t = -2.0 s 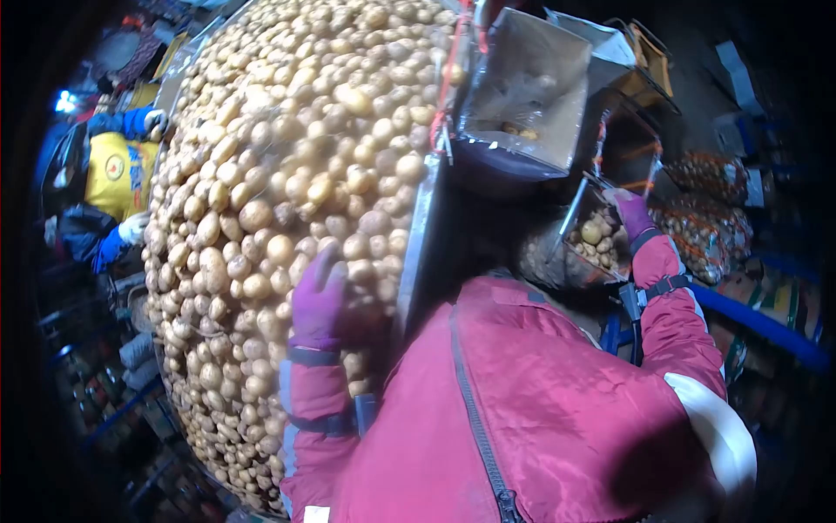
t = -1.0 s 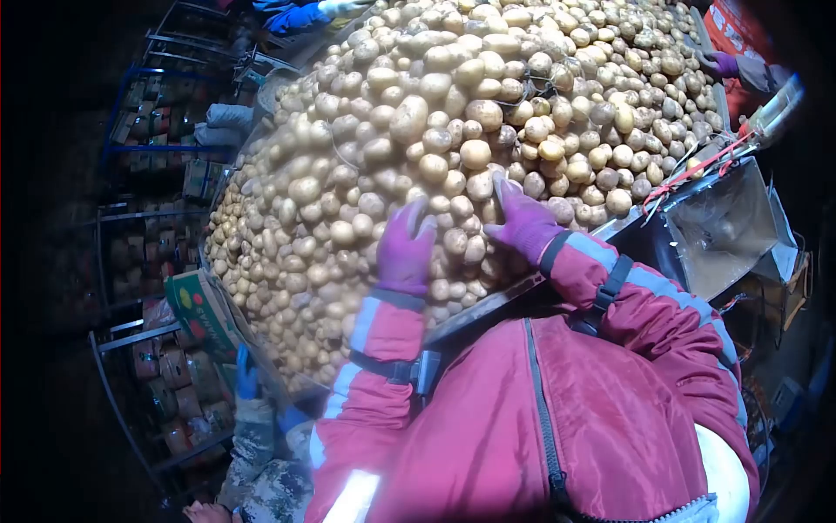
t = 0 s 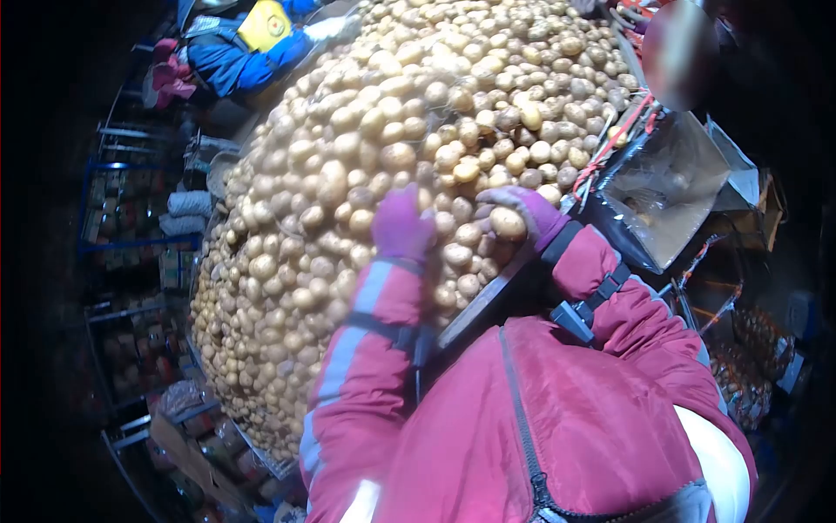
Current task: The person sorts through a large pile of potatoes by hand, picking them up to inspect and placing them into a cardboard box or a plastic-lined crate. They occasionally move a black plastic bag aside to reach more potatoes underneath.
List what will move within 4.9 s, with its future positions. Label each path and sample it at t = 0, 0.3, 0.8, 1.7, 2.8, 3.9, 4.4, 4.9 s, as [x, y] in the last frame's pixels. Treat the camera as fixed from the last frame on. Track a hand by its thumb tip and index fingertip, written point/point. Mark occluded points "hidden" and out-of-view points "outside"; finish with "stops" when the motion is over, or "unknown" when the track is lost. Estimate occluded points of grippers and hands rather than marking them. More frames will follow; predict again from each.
round tan potato: [507, 224] [543, 249] [651, 211] hidden hidden hidden hidden hidden
pale yellow potato: [423, 199] [518, 222] [656, 188] hidden hidden hidden hidden hidden
small brown potato: hidden hidden hidden [398, 250] [682, 288] hidden hidden hidden
large oblong potato: [333, 183] [333, 183] [333, 183] [333, 183] [683, 255] hidden hidden hidden
large round brownish potato: [397, 158] [397, 158] [397, 158] [397, 158] [397, 158] [403, 156] [384, 165] [338, 260]
left hand: [430, 210]/[414, 186] [526, 241]/[518, 205] [353, 246]/[337, 232] [327, 233]/[314, 217] [527, 247]/[531, 227] [410, 167]/[392, 142] [379, 169]/[371, 152] [308, 261]/[328, 243]
right hand: [493, 203]/[477, 198] [525, 227]/[512, 217] [673, 186]/[670, 183] [383, 237]/[383, 244] [696, 258]/[684, 258] [588, 168]/[577, 163] [454, 179]/[449, 176] [334, 156]/[330, 139]

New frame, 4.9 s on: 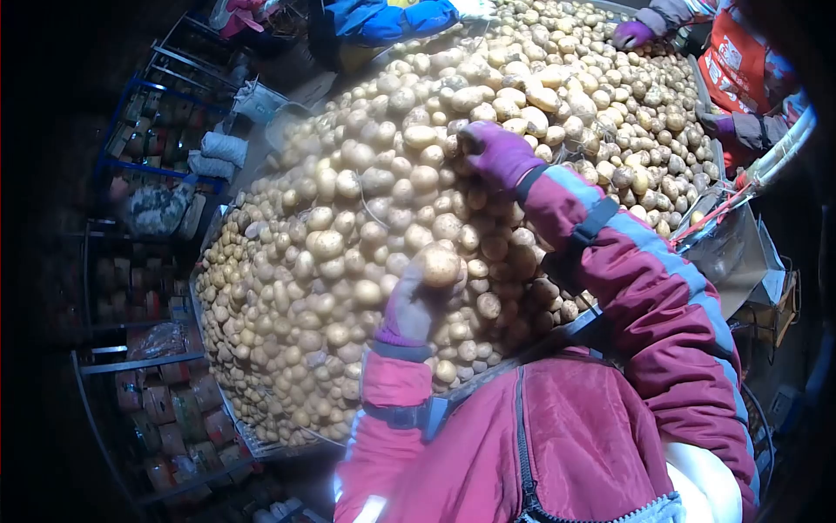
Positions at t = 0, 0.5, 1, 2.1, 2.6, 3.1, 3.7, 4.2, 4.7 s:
large round brownish potato: [439, 267] [524, 252] [641, 263] [672, 300] [708, 322] [705, 333] [700, 313] [725, 380] hidden
blemished tan potato: [468, 141] [625, 248] [708, 269] hidden hidden hidden hidden hidden hidden
thin dry potato stem: hidden hidden hidden [610, 141] [698, 304] hidden hidden hidden hidden
pale oval potato: hidden hidden hidden hidden hidden hidden [705, 282] [737, 363] hidden
left hand: [415, 261]/[439, 246] [511, 244]/[530, 238] [655, 263]/[645, 251] [597, 131]/[597, 123] [684, 283]/[688, 261] [599, 114]/[588, 98] [701, 290]/[703, 260] [699, 322]/[698, 302] [625, 220]/[618, 200]
right hand: [468, 154]/[463, 133] [633, 225]/[614, 219] [719, 277]/[710, 260] [683, 279]/[666, 270] [723, 297]/[709, 292] [723, 308]/[708, 303] [721, 290]/[705, 273] [749, 369]/[750, 364] [680, 211]/[674, 197]

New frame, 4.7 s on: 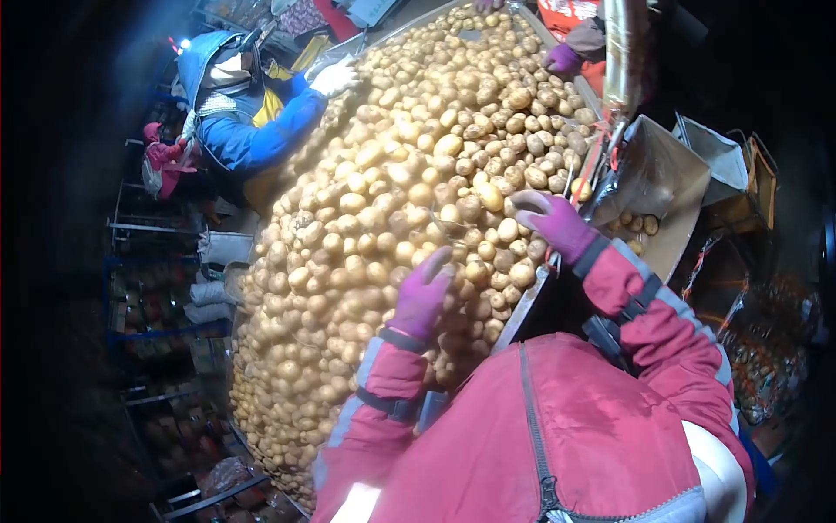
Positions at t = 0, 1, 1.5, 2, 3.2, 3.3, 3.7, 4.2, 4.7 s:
oval yellow potato: [490, 196] [492, 219] [490, 214] [562, 260] hidden hidden hidden hidden hidden
long yellow potato: hidden hidden [432, 206] [504, 259] hidden hidden hidden hidden hidden
small tan potato: hidden hidden hidden hidden hidden hidden hidden [515, 263] [588, 287]
left hand: [451, 270]/[448, 250] [460, 143]/[456, 131] [422, 198]/[430, 180] [496, 249]/[506, 228] [444, 242]/[445, 213] [449, 238]/[453, 211] [451, 218]/[452, 206] [488, 299]/[492, 284] [399, 249]/[383, 225]
right hand: [520, 216]/[517, 201] [501, 236]/[500, 205] [487, 210]/[482, 207] [567, 226]/[536, 250] [717, 260]/[709, 249] [678, 246]/[668, 236] [531, 286]/[525, 260] [520, 262]/[516, 253] [580, 272]/[566, 265]

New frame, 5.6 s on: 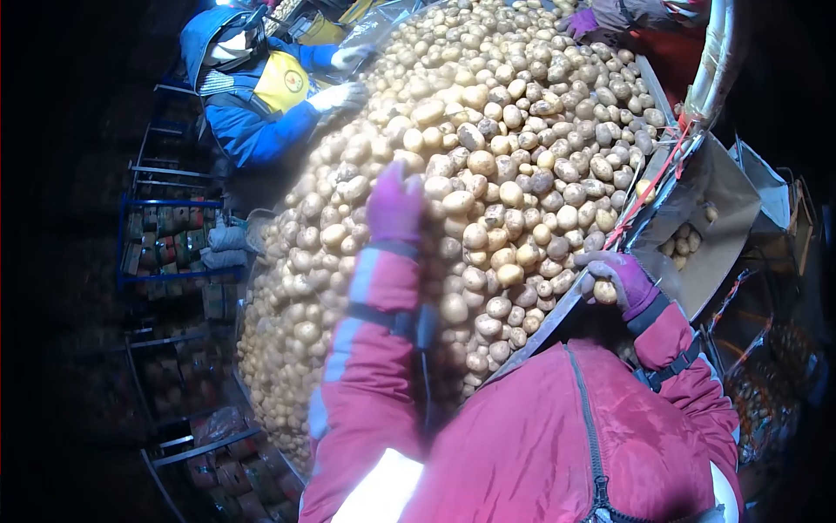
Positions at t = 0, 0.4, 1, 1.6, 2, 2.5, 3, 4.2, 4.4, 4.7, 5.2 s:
small tan potato: [605, 290] [602, 292] [632, 313] [652, 320] [663, 324] [690, 290] hidden hidden hidden hidden hidden
smooth yellow potato: [409, 163] [406, 155] [617, 308] [690, 352] [667, 295] [693, 261] hidden hidden hidden hidden hidden
round golden potato: hidden hidden hidden hidden hidden hidden [482, 163] [563, 254] [578, 266] [591, 280] [649, 300]
oval tan potato: hidden hidden hidden hidden hidden hidden hidden hidden hidden [486, 185] [633, 272]
left hand: [420, 178]/[404, 160] [419, 158]/[398, 138] [613, 337]/[626, 271] [681, 374]/[713, 311] [664, 314]/[670, 262] [634, 310]/[637, 275] [483, 175]/[469, 155] [457, 157]/[446, 155] [449, 154]/[446, 147] [480, 179]/[486, 159] [538, 273]/[531, 248]
right hand: [596, 265]/[580, 264] [590, 264]/[574, 263] [621, 281]/[603, 265] [662, 280]/[645, 267] [672, 284]/[653, 274] [700, 265]/[694, 257] [634, 222]/[618, 218] [561, 231]/[542, 232] [574, 241]/[555, 239] [583, 245]/[561, 243] [651, 259]/[630, 257]

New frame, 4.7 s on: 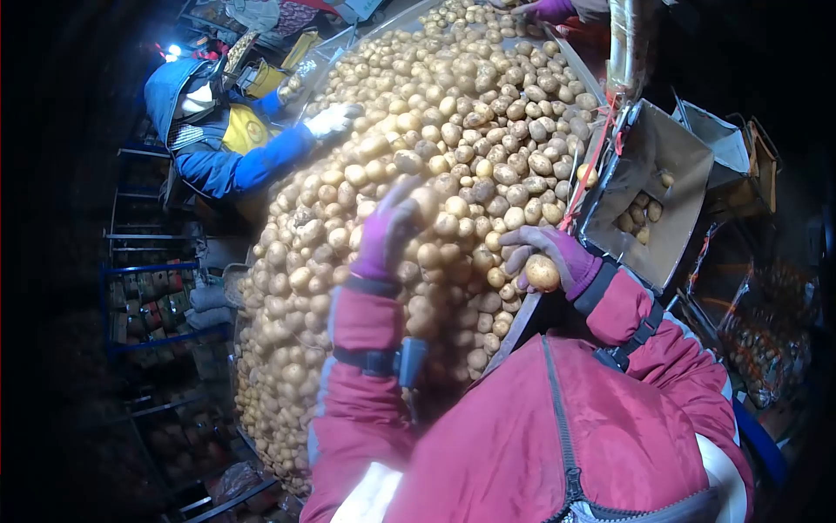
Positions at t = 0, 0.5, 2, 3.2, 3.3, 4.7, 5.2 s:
round golden potato: [541, 272] [607, 278] hidden hidden hidden hidden hidden
oval tan potato: [421, 205] [585, 255] hidden hidden hidden hidden hidden
rough spotted potato: hidden hidden hidden [445, 278] [447, 278] [615, 287] [732, 275]
elongated pale potato: hidden hidden hidden [290, 223] [292, 221] [589, 261] [725, 298]
left hand: [411, 201]/[417, 181] [486, 277]/[478, 254] [316, 184]/[306, 172] [289, 241]/[278, 231] [290, 231]/[280, 220] [550, 275]/[549, 248] [583, 278]/[591, 258]
right hand: [523, 241]/[505, 244] [599, 238]/[580, 242] [463, 227]/[456, 230] [425, 257]/[415, 265] [427, 259]/[417, 265] [608, 251]/[592, 248] [749, 267]/[749, 258]

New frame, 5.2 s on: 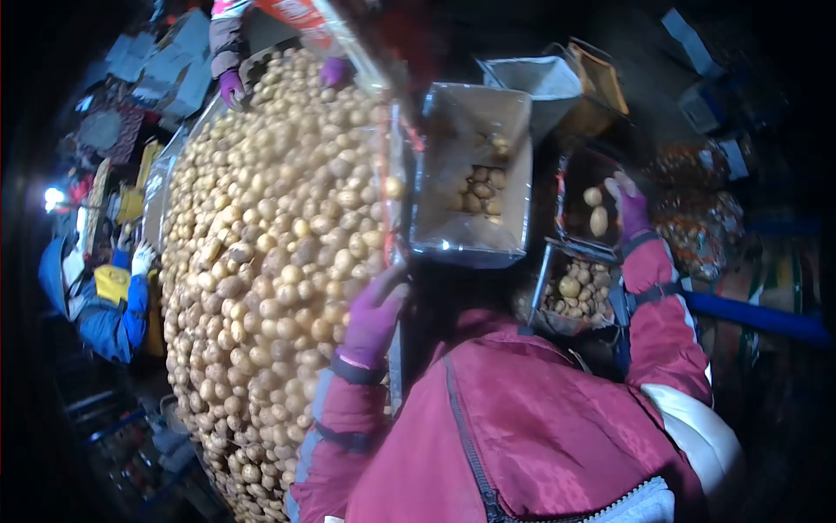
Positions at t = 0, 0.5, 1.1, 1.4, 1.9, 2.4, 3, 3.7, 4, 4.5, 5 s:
round pale potato: hidden hidden hidden [254, 205] [324, 242] [373, 257] [501, 216] hidden hidden hidden hidden
speckled yellow potato: hidden hidden hidden hidden [208, 201] [348, 246] [488, 191] hidden hidden hidden hidden
small oblong yellow potato: hidden hidden hidden hidden hidden hidden hidden hidden [216, 201] [220, 205] [350, 208]
left hand: [404, 292]/[407, 269] [263, 275]/[256, 261] [235, 208]/[228, 207] [256, 209]/[251, 201] [219, 208]/[212, 210] [301, 273]/[292, 250] [274, 318]/[247, 302] [263, 342]/[236, 329] [255, 341]/[234, 330] [264, 337]/[236, 327] [272, 337]/[237, 325]
right hand: [607, 180]/[606, 170] [354, 231]/[350, 230] [306, 237]/[306, 242] [292, 206]/[293, 223] [303, 225]/[306, 241] [342, 225]/[341, 248] [497, 180]/[484, 181] [232, 208]/[235, 195] [216, 210]/[214, 193] [215, 196]/[214, 203] [337, 183]/[321, 209]

